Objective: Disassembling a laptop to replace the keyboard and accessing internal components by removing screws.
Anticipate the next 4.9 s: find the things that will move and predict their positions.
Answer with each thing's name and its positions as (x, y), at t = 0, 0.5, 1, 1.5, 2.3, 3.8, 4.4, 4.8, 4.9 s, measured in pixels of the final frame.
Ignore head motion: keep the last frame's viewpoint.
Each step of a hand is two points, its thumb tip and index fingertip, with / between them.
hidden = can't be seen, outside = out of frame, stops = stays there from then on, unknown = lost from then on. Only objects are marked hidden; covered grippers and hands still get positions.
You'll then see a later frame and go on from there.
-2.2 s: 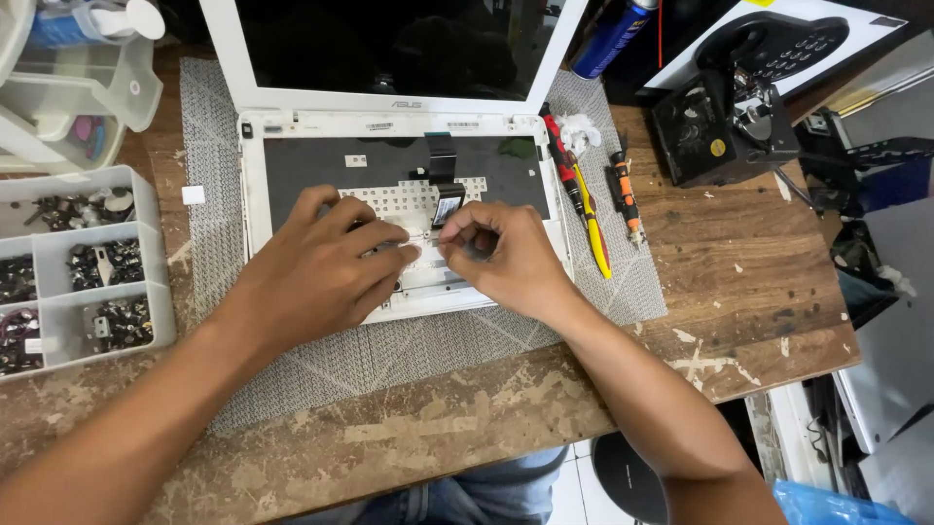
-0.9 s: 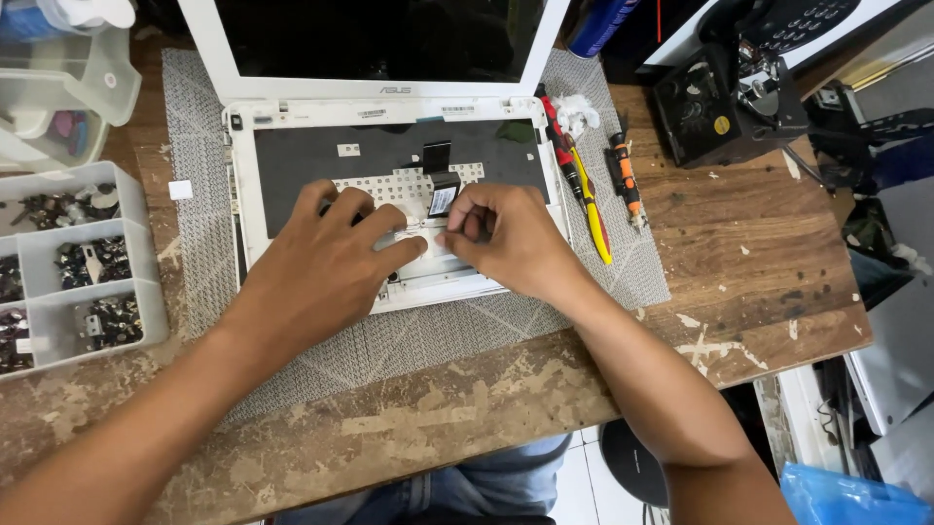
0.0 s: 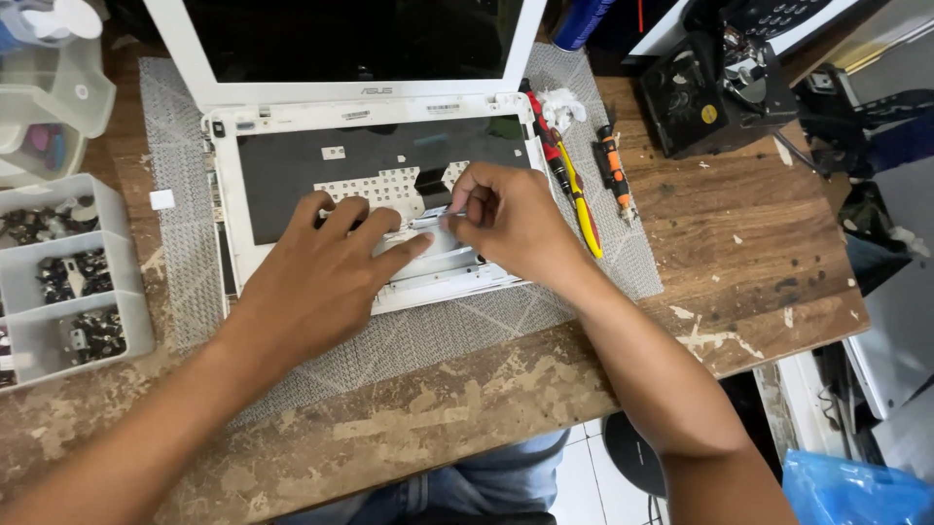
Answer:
white laptop keyboard top case: (376, 201) (383, 200) (384, 201) (384, 200) (391, 202) (409, 190) (377, 185) (382, 193) (382, 195)
left hand: (359, 268)/(422, 233) (358, 268)/(383, 254) (373, 280)/(396, 251) (372, 273)/(393, 247) (363, 256)/(373, 206) (162, 120)/(213, 128) (121, 110)/(190, 154) (191, 120)/(209, 133) (189, 119)/(207, 132)
right hand: (448, 223)/(454, 218) (480, 194)/(477, 192) (492, 162)/(517, 173) (501, 158)/(531, 172) (547, 145)/(540, 166) (579, 104)/(567, 117) (555, 76)/(517, 90) (557, 91)/(512, 94) (551, 96)/(513, 98)

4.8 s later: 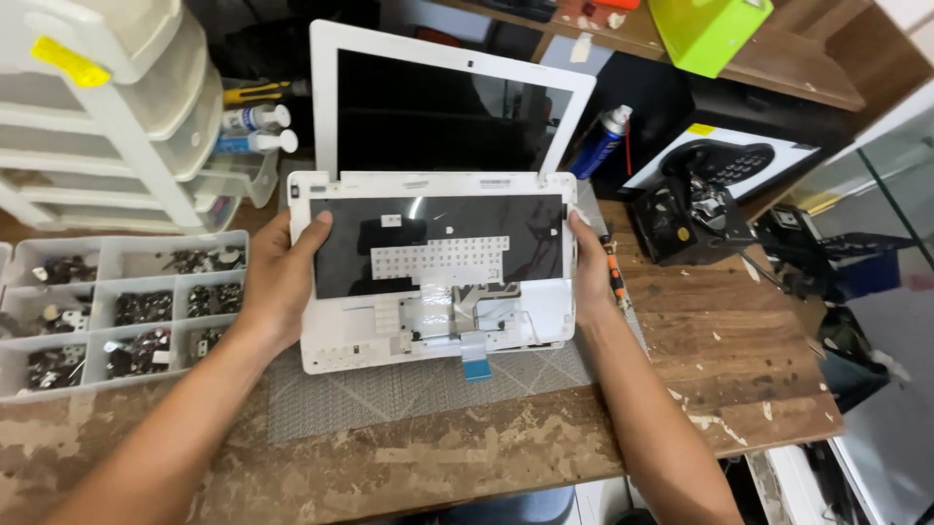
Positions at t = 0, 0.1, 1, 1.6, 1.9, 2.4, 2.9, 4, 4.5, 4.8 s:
white laptop keyboard top case: (438, 267) (437, 269) (444, 263) (445, 268) (444, 268) (471, 256) (617, 330) (703, 347) (715, 349) (715, 349)
left hand: (326, 206)/(332, 215) (326, 205)/(331, 214) (319, 211)/(341, 202) (364, 241)/(346, 220) (373, 252)/(349, 225) (368, 201)/(356, 195) (564, 281)/(558, 266) (683, 350)/(650, 295) (638, 290)/(643, 248) (581, 276)/(600, 255)
right hand: (568, 210)/(536, 209) (564, 213)/(536, 212) (562, 222)/(553, 210) (542, 225)/(540, 226) (539, 230)/(537, 224) (610, 228)/(622, 207) (719, 313)/(745, 293) (765, 318)/(779, 315) (726, 322)/(739, 299) (612, 278)/(611, 265)

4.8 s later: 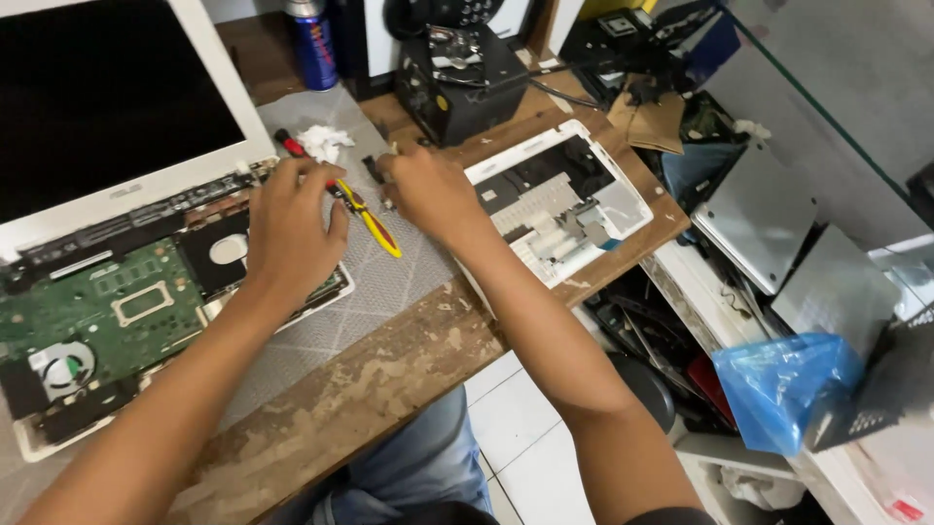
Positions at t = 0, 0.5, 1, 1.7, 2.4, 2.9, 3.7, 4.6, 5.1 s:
small black pry tool: (374, 171) (356, 166) (248, 192) (244, 260) (245, 264) (261, 262) (279, 270) (295, 256) (281, 270)
left hand: (338, 209)/(341, 176) (218, 271)/(220, 252) (257, 298)/(229, 259) (251, 296)/(232, 258) stops
right hand: (388, 190)/(384, 176) (369, 180)/(378, 176) (265, 214)/(249, 195) (260, 267)/(249, 273) (255, 275)/(242, 281) (279, 277)/(262, 278) (290, 283)/(283, 287) (309, 269)/(305, 269) (286, 290)/(313, 279)

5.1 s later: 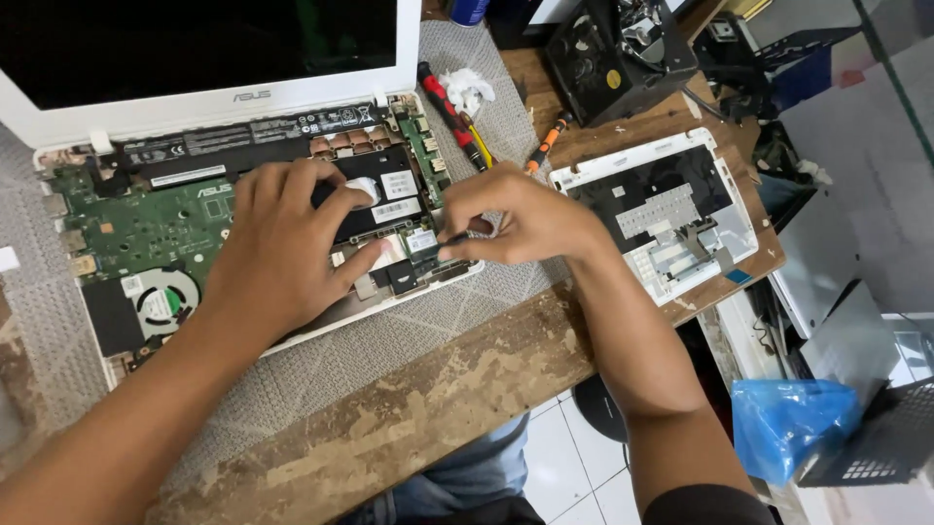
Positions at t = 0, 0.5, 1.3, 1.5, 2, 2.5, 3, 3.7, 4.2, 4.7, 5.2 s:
small black pry tool: (458, 239) (464, 235) (453, 248) (446, 251) (435, 253) (432, 256) (427, 248) (437, 255) (463, 229) (487, 200) (487, 200)
yellow-handled brush: (483, 152) (483, 152) (483, 152) (483, 152) (483, 152) (483, 152) (483, 152) (483, 152) (483, 152) (483, 152) (493, 119)
left hand: (382, 249)/(360, 200) (388, 252)/(376, 212) (404, 305)/(416, 268) (401, 307)/(420, 272) (396, 293)/(408, 283) (400, 297)/(414, 286) (378, 280)/(389, 287) (387, 283)/(396, 290) (384, 281)/(390, 291) (382, 287)/(395, 289) (399, 295)/(412, 292)
right hand: (443, 259)/(476, 253) (459, 245)/(473, 250) (453, 261)/(458, 255) (448, 267)/(453, 255) (428, 273)/(424, 263) (432, 274)/(437, 270) (439, 248)/(426, 258) (447, 251)/(435, 261) (475, 234)/(457, 238) (502, 138)/(482, 108) (506, 139)/(484, 119)

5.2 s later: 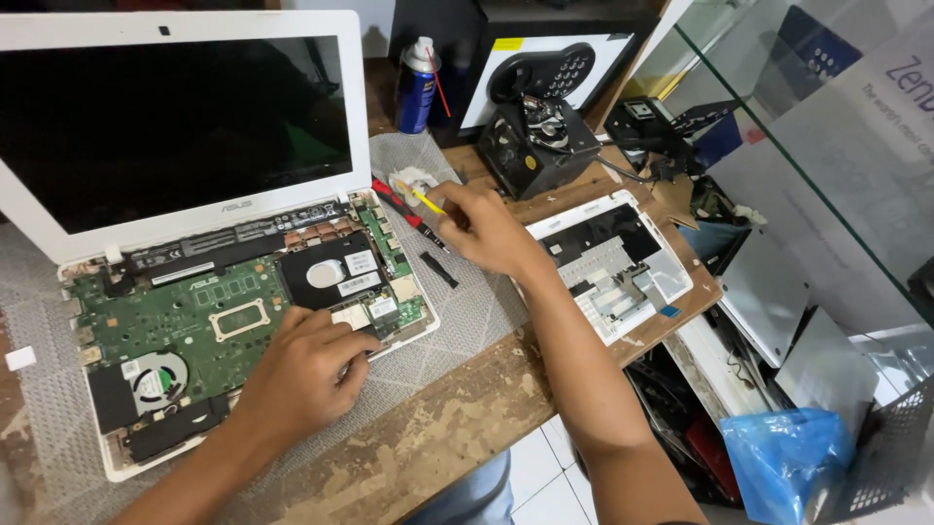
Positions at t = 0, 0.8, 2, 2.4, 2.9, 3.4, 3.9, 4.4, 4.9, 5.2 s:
yellow-handled brush: (432, 206) (421, 261) (432, 273) (443, 230) (428, 251) (384, 259) (355, 290) (372, 281) (403, 272) (430, 210)
left hand: (366, 356)/(378, 354) (379, 354)/(381, 312) (388, 353)/(384, 302) (369, 279)/(380, 255) (367, 277)/(344, 255) (294, 308)/(300, 289) (303, 311)/(292, 289) (303, 308)/(294, 285) (304, 303)/(312, 254) (325, 331)/(341, 291)
right hand: (445, 219)/(427, 206) (416, 268)/(444, 261) (421, 280)/(457, 262) (434, 231)/(456, 224) (418, 252)/(430, 241) (383, 261)/(397, 257) (355, 287)/(380, 281) (364, 284)/(388, 276) (397, 275)/(420, 269) (430, 213)/(435, 202)

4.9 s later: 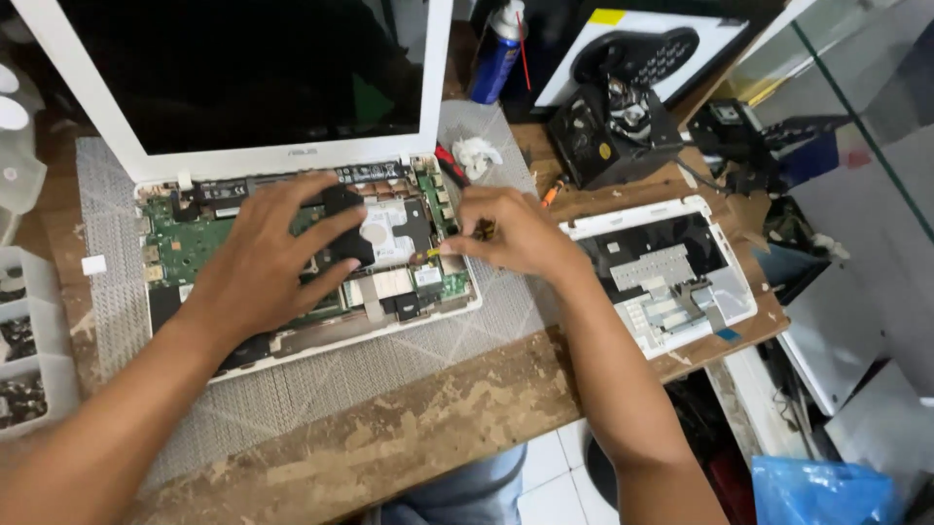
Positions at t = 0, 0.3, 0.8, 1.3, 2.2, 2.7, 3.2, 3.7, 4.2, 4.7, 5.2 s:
white laptop keyboard top case: (658, 273) (658, 273) (658, 273) (658, 273) (662, 284) (721, 245) (356, 234) (310, 236) (320, 237) (314, 174) (277, 145)
yellow-handled brush: (452, 245) (489, 186) (502, 249) (504, 242) (504, 242) hidden hidden hidden hidden hidden hidden
left hand: (350, 261)/(366, 213) (367, 292)/(388, 255) (403, 306)/(423, 252) (534, 334)/(558, 299) (634, 350)/(626, 332) (607, 207)/(602, 196) (59, 194)/(118, 217) (97, 211)/(102, 193) (151, 225)/(120, 189) outside/(111, 201) (46, 200)/(88, 162)
right hand: (446, 248)/(470, 245) (489, 189)/(496, 178) (486, 217)/(489, 197) (707, 241)/(703, 247) (774, 303)/(773, 290) (895, 250)/(879, 242) (527, 205)/(464, 154) (406, 155)/(418, 136) (402, 158)/(415, 143) (499, 141)/(495, 129) (413, 315)/(456, 304)

